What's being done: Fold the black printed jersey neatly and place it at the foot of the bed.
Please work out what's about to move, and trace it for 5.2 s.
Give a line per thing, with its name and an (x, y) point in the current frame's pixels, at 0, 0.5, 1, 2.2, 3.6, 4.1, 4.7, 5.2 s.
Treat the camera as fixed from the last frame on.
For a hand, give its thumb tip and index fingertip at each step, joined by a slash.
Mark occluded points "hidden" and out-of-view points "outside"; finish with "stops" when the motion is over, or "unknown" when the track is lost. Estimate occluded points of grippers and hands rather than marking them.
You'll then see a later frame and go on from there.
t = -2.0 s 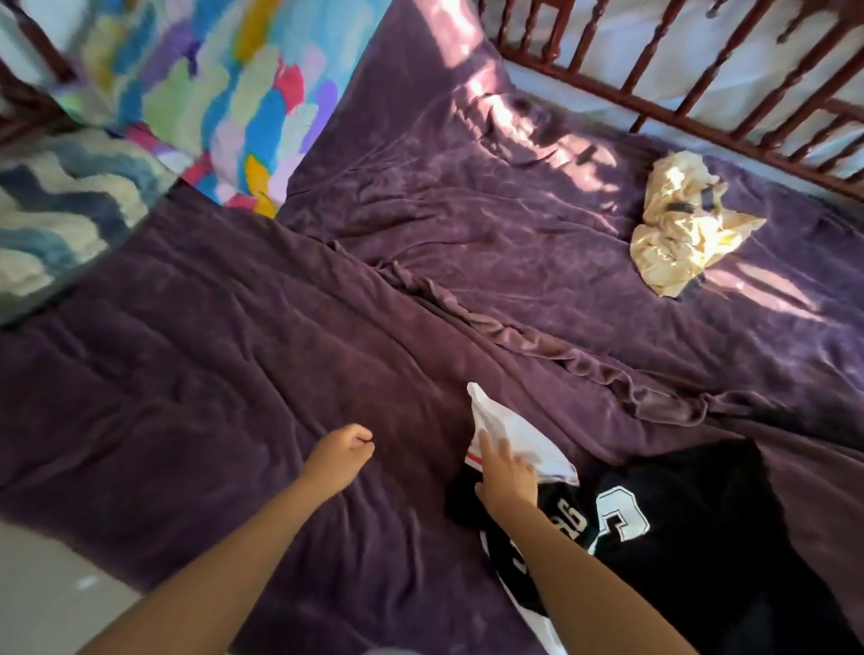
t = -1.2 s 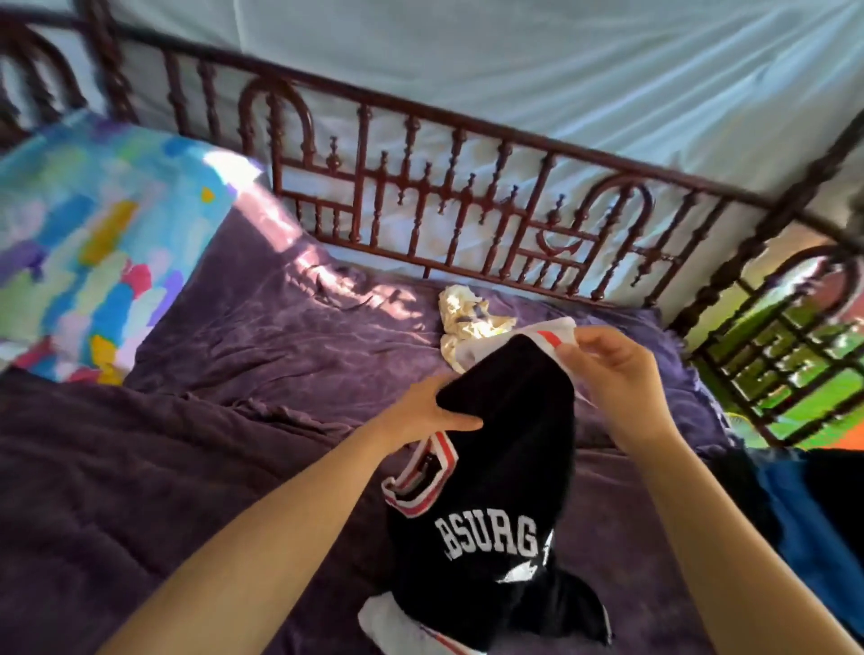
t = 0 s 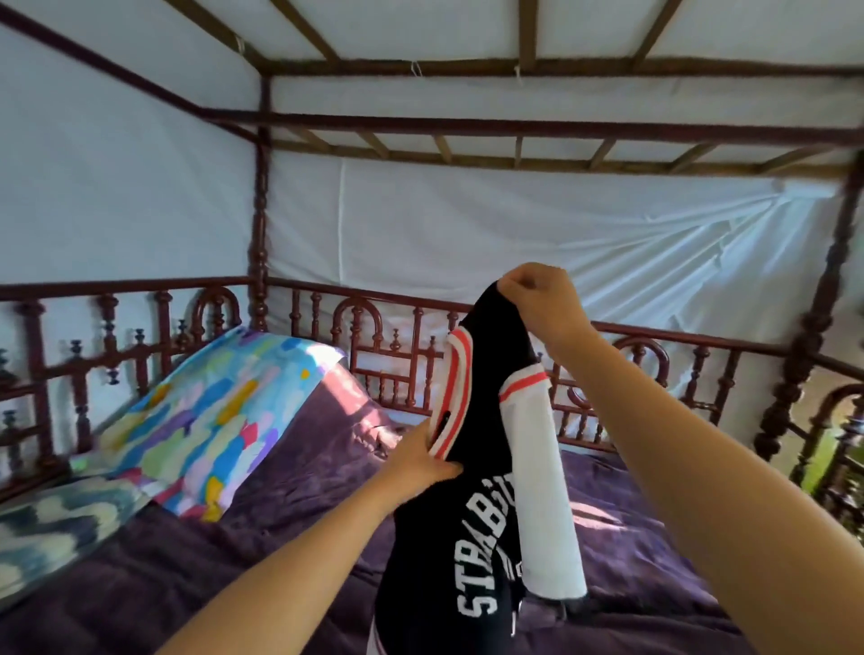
black printed jersey with white sleeves: (473, 520) (459, 503) (417, 518) (436, 631) outside outside outside outside
left hand: (457, 471)/(458, 433) (371, 423)/(381, 403) (338, 319)/(338, 316) (373, 621)/(352, 587) outside outside outside outside
right hand: (500, 279)/(492, 287) (635, 277)/(625, 290) (634, 335)/(625, 346) outside outside outside outside outside

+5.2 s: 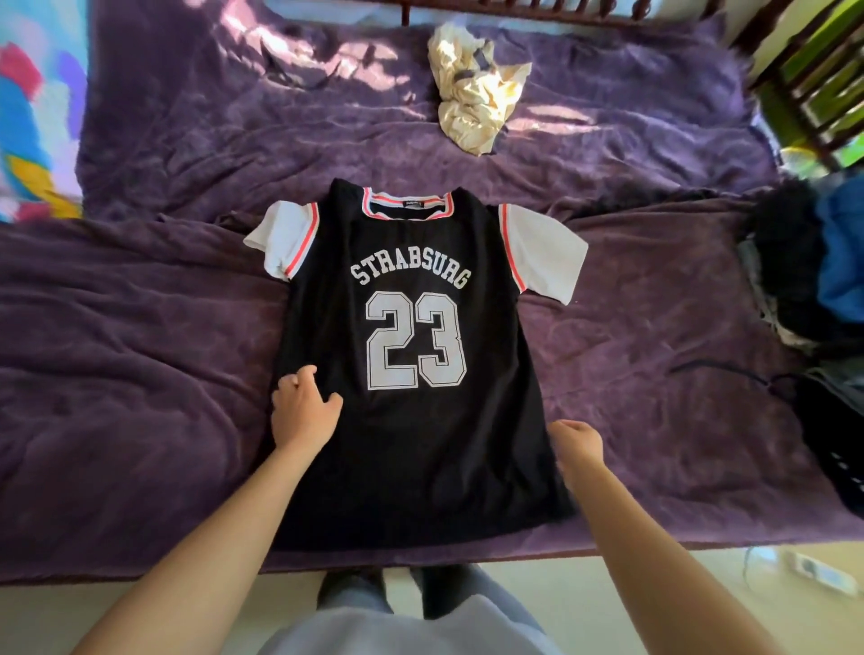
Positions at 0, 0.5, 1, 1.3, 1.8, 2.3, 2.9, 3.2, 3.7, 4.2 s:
black printed jersey with white sleeves: (412, 367) (412, 367) (405, 351) (423, 345) (424, 346) (419, 352) (421, 347) (422, 349) (425, 321) (428, 303)
left hand: (330, 393)/(308, 369) (394, 304)/(372, 287) (415, 286)/(399, 274) (417, 288)/(401, 277) (335, 281)/(315, 277) (282, 230)/(295, 241) (379, 298)/(376, 247) (347, 307)/(359, 287) (347, 216)/(331, 214) (330, 232)/(336, 209)
right hand: (552, 431)/(549, 431) (566, 295)/(569, 300) (554, 264)/(561, 270) (610, 256)/(618, 263) (463, 273)/(468, 257) (457, 322)/(457, 303) (456, 324)/(456, 306) (459, 314)/(461, 304) (498, 213)/(514, 198) (550, 242)/(547, 238)

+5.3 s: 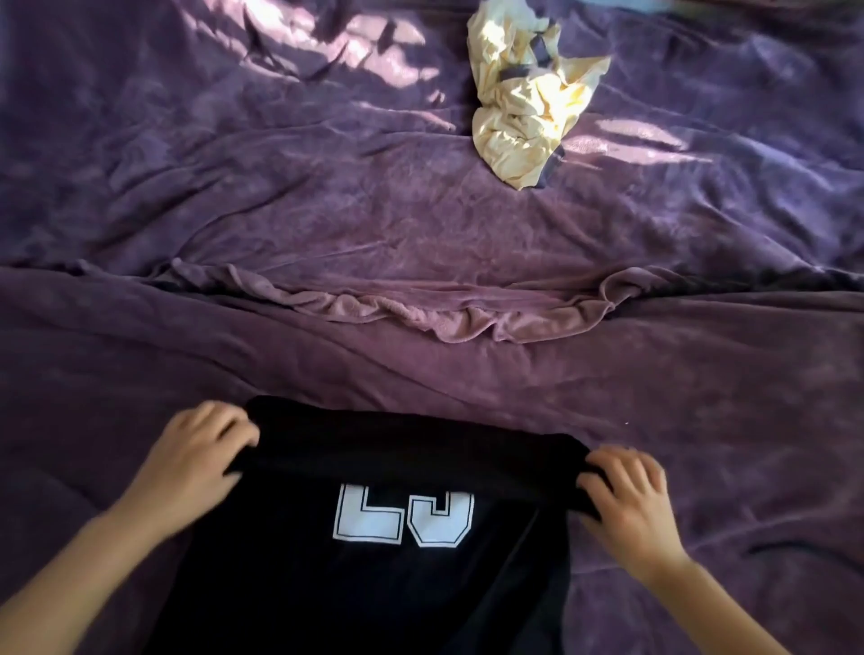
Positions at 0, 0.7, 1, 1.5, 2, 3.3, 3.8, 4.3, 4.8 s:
black printed jersey with white sleeves: (391, 527) (378, 553) (366, 611) (371, 619) (370, 603) (288, 562) (418, 583) (503, 608) (551, 591)
left hand: (213, 505)/(252, 444) (264, 427)/(272, 417) (161, 636)/(193, 585) outside outside/(289, 628) outside outside/(393, 642) outside outside
right hand: (572, 499)/(581, 479) (549, 465)/(547, 448) (583, 648)/(584, 598) outside outside outside/(306, 622) outside outside outside

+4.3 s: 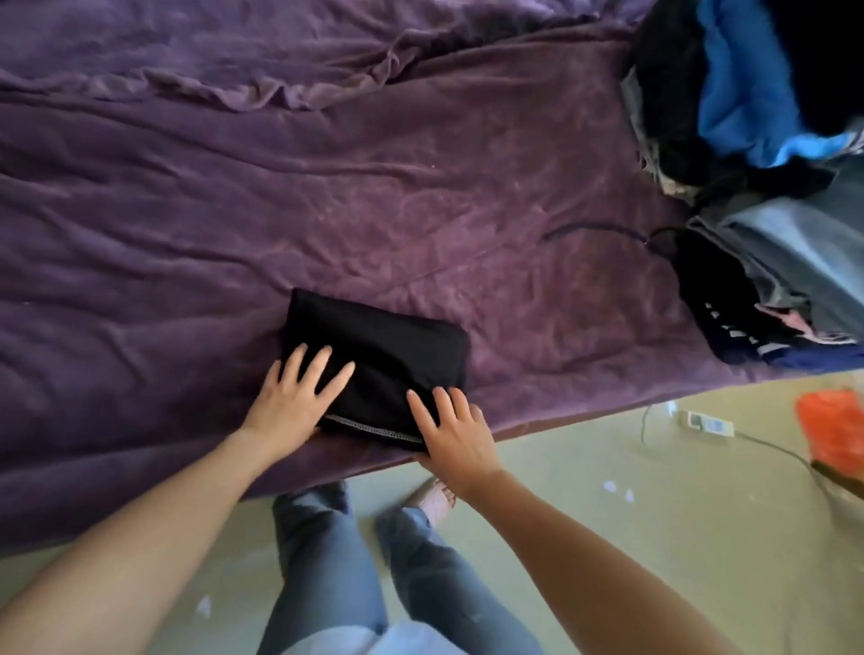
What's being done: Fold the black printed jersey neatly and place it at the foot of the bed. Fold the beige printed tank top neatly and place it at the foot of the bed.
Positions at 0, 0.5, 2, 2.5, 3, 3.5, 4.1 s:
black printed jersey with white sleeves: (375, 367) (395, 315) (853, 2) stops
left hand: (282, 466)/(321, 387) (293, 352)/(329, 295) outside outside outside outside (206, 65)/(175, 31)
right hand: (429, 493)/(420, 422) (506, 407)/(474, 346) outside outside outside outside (301, 34)/(295, 11)

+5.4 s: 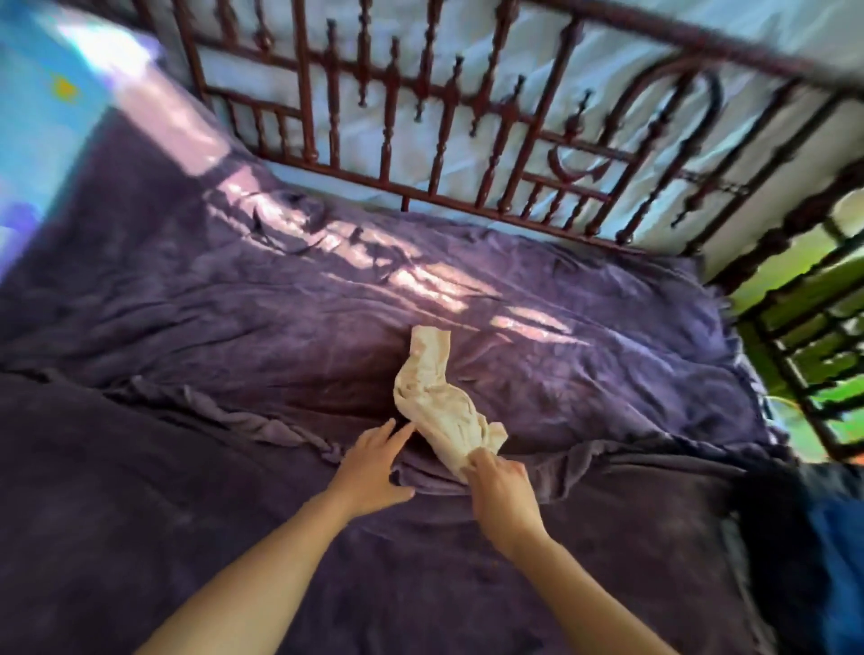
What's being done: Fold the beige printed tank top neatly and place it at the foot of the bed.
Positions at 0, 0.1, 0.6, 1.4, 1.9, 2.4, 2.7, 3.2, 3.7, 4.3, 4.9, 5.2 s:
beige printed tank top: (443, 405) (449, 428) (499, 645) outside hidden outside hidden hidden outside hidden hidden hidden
left hand: (415, 484)/(412, 414) (436, 471)/(437, 394) (579, 484)/(563, 404) unknown
right hand: (473, 469)/(466, 468) (485, 443)/(481, 439) unknown

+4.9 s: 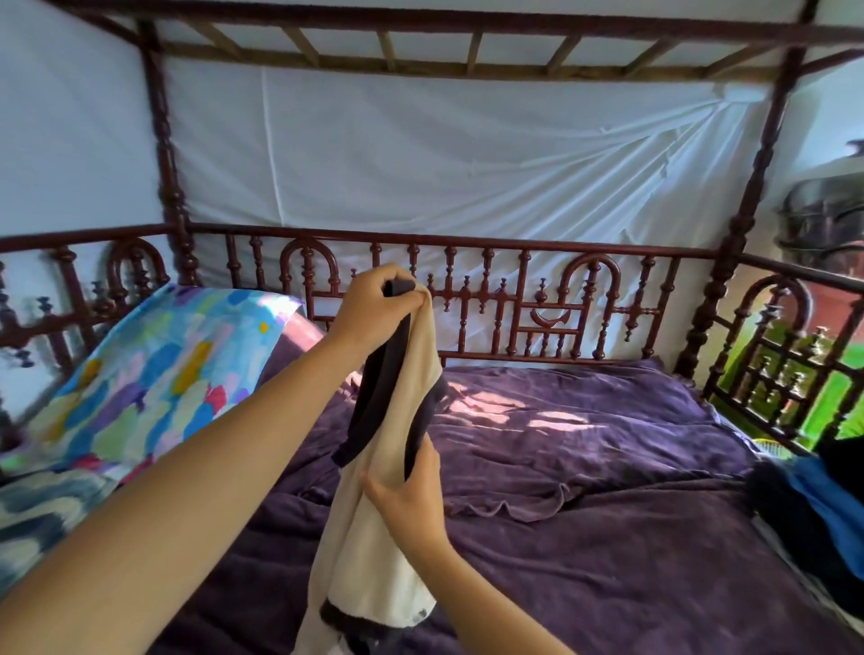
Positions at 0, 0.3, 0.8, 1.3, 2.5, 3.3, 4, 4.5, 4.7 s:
beige printed tank top: (385, 493) (389, 472) (399, 459) (536, 437) (463, 584) (466, 602) outside stops
left hand: (421, 287)/(424, 288) (361, 257)/(361, 254) (279, 250)/(274, 249) (243, 179)/(249, 164) (375, 553)/(343, 531) outside outside (367, 569)/(356, 560) (369, 526)/(362, 515)
right hand: (359, 467)/(403, 421) (416, 495)/(426, 494) (544, 369)/(558, 371) (721, 192)/(731, 184) (553, 560)/(573, 535) outside outside (549, 540)/(555, 523) (520, 495)/(527, 487)

